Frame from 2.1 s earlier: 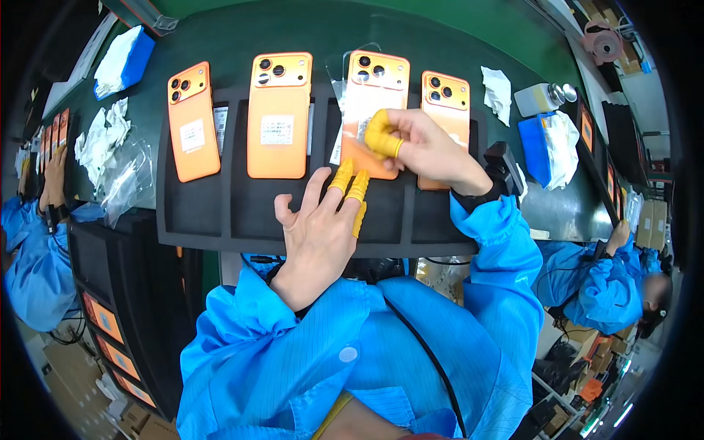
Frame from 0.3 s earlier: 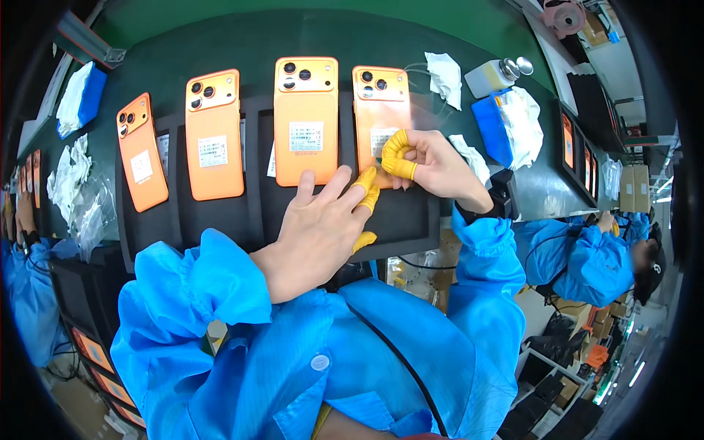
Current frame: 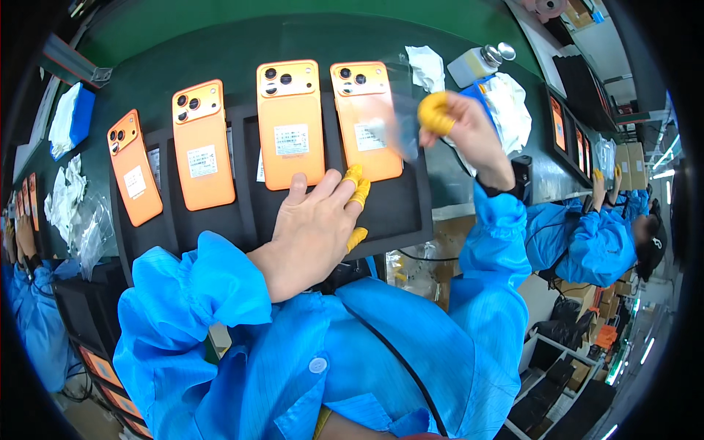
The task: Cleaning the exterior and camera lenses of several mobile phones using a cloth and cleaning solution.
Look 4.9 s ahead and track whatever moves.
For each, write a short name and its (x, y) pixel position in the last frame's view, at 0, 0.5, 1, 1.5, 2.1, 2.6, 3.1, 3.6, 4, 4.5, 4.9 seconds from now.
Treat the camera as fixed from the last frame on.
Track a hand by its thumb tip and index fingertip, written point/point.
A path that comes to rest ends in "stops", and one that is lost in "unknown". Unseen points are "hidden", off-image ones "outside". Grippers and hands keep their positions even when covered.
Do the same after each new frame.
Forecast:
clear protective film: (394, 124) (624, 235) (398, 268) hidden hidden hidden hidden hidden hidden hidden hidden
small crumpled white wipe: (464, 162) (464, 162) (464, 162) (464, 162) (464, 162) (499, 44) (477, 40) (321, 79) (308, 88) (324, 106) (321, 120)
left hand: (354, 235)/(352, 199) (341, 261)/(348, 216) (293, 287)/(288, 257) (282, 276)/(286, 255) (259, 274)/(263, 266) (306, 271)/(310, 245) (324, 259)/(320, 240) (327, 252)/(327, 230) (324, 259)/(330, 235) (324, 264)/(333, 235) (325, 265)/(335, 234)
right hand: (424, 118)/(417, 116) (597, 281)/(605, 274) (402, 276)/(411, 269) (375, 261)/(375, 253) (474, 170)/(485, 157) (504, 69)/(506, 60) (496, 60)/(497, 51) (354, 91)/(358, 79) (355, 109)/(345, 95) (366, 119)/(360, 105) (361, 127)/(357, 113)

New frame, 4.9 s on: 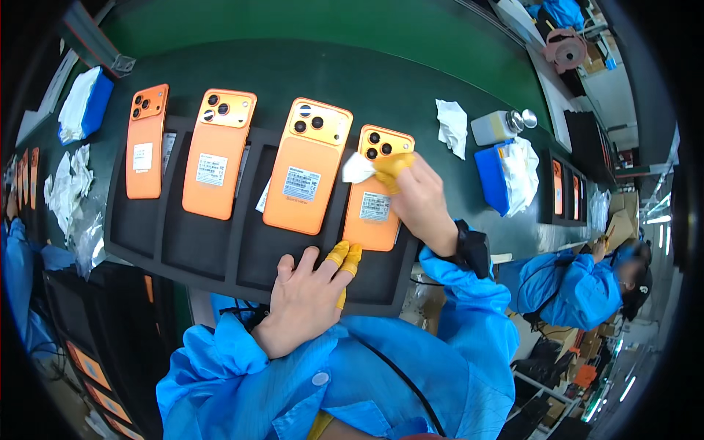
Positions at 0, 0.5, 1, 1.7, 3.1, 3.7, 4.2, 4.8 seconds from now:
small crumpled white wipe: (359, 168) (356, 203) (379, 145) (332, 223) (297, 98) (301, 119) (296, 139) (266, 211)
left hand: (333, 299)/(346, 272) (334, 292)/(348, 267) (334, 289)/(344, 269) (331, 289)/(339, 272) (285, 273)/(289, 255) (288, 269)/(286, 255) (287, 268)/(283, 260) (281, 263)/(271, 236)
right hand: (387, 172)/(386, 160) (381, 210)/(382, 200) (399, 160)/(401, 148) (371, 224)/(364, 220) (344, 113)/(335, 101) (338, 137)/(336, 123) (341, 158)/(334, 143) (313, 234)/(306, 229)

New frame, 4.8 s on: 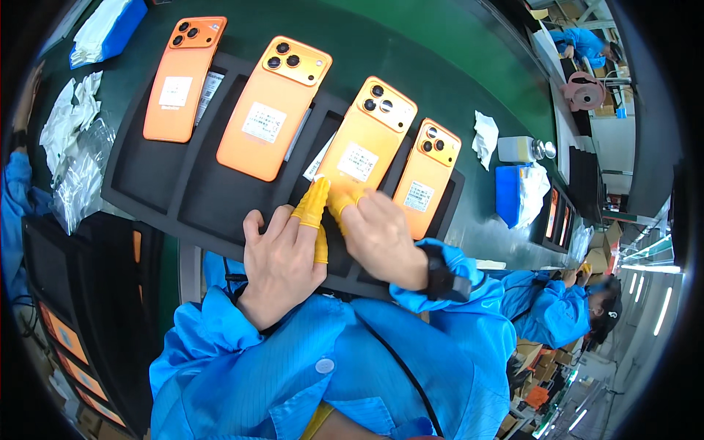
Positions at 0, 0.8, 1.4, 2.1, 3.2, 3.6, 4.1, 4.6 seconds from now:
small crumpled white wipe: (322, 180) (312, 217) (251, 75) (258, 86) (255, 89) (267, 135) (261, 154) (253, 192)
left hand: (313, 237)/(310, 207) (252, 224)/(254, 205) (276, 240)/(264, 226) (277, 244)/(267, 235) (271, 239)/(263, 237) stops
right hand: (351, 212)/(349, 206) (345, 220)/(338, 213) (295, 75)/(290, 58) (301, 90)/(290, 77) (293, 81)/(282, 69) (306, 135)/(299, 121) (302, 166)/(298, 155) (291, 207)/(283, 200)

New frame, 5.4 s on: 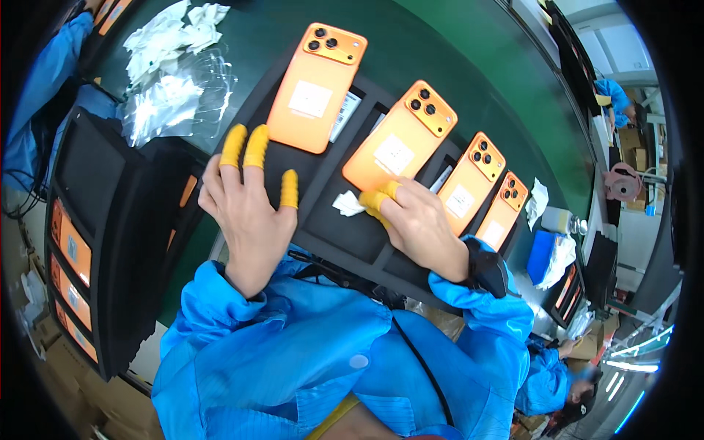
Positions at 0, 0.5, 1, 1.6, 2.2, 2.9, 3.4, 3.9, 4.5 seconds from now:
small crumpled white wipe: (349, 203) (373, 34) (304, 55) (299, 72) (303, 78) (300, 151) (295, 173) (278, 101) (280, 193)
left hand: (283, 183)/(264, 145) (311, 234)/(321, 214) (308, 238)/(310, 225) (308, 239)/(307, 224) (305, 241)/(302, 219) (306, 233)/(301, 214) (303, 224)/(287, 187) (302, 222)/(291, 188) (210, 306)/(241, 191)
right hand: (382, 214)/(375, 205) (395, 55)/(393, 39) (332, 67)/(328, 50) (335, 79)/(330, 64) (341, 83)/(335, 69) (337, 153)/(330, 138) (327, 192)/(317, 180) (314, 108)/(305, 96) (318, 202)/(310, 191)

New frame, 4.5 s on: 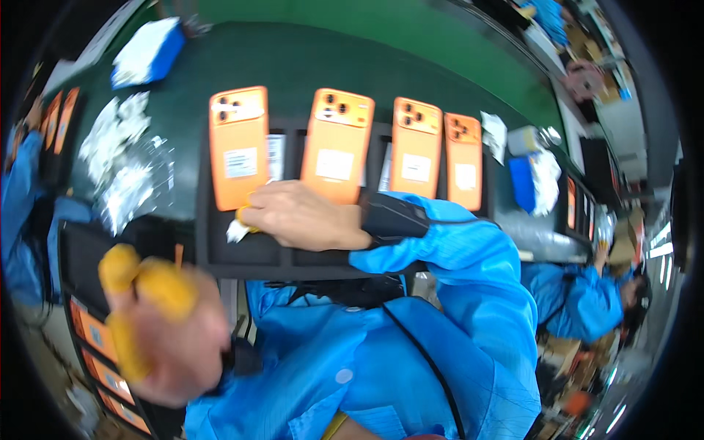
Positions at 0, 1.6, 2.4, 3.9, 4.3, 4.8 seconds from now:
small crumpled white wipe: (238, 230) (504, 198) stops
folded white cleaning cloth: hidden (535, 169) (443, 220) (553, 139) (550, 140) (500, 146)
left hand: (158, 314)/(157, 233) (460, 184)/(456, 155) (411, 200)/(422, 196) (369, 300)/(379, 271) (353, 243)/(355, 210) (403, 270)/(409, 234)
right hand: (270, 225)/(258, 219) (547, 163)/(552, 159) (478, 197)/(452, 193) (550, 158)/(551, 146) (547, 155)/(545, 143) (500, 164)/(499, 146)

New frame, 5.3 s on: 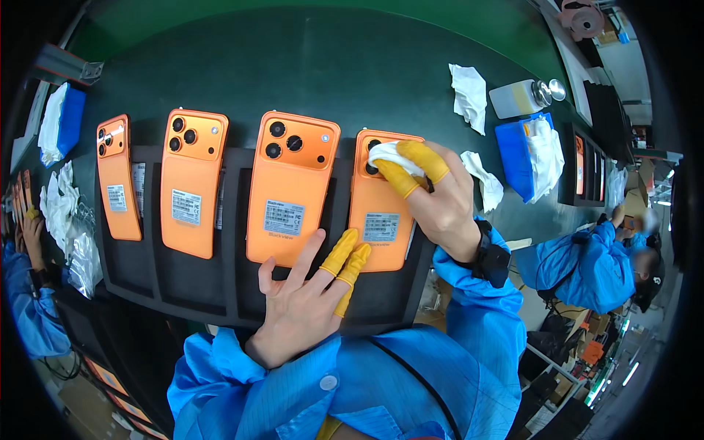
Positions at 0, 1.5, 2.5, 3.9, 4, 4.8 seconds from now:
folded white cleaning cloth: (394, 157) (393, 170) (384, 173) (409, 165) (410, 163) (560, 94)
left hand: (340, 286)/(355, 261) (334, 285)/(356, 257) (332, 285)/(353, 258) (328, 287)/(352, 259) (328, 288)/(351, 259) (326, 284)/(337, 268)
right hand: (399, 187)/(393, 166) (400, 202)/(391, 178) (398, 208)/(388, 183) (414, 196)/(407, 170) (414, 194)/(407, 168) (562, 120)/(560, 106)

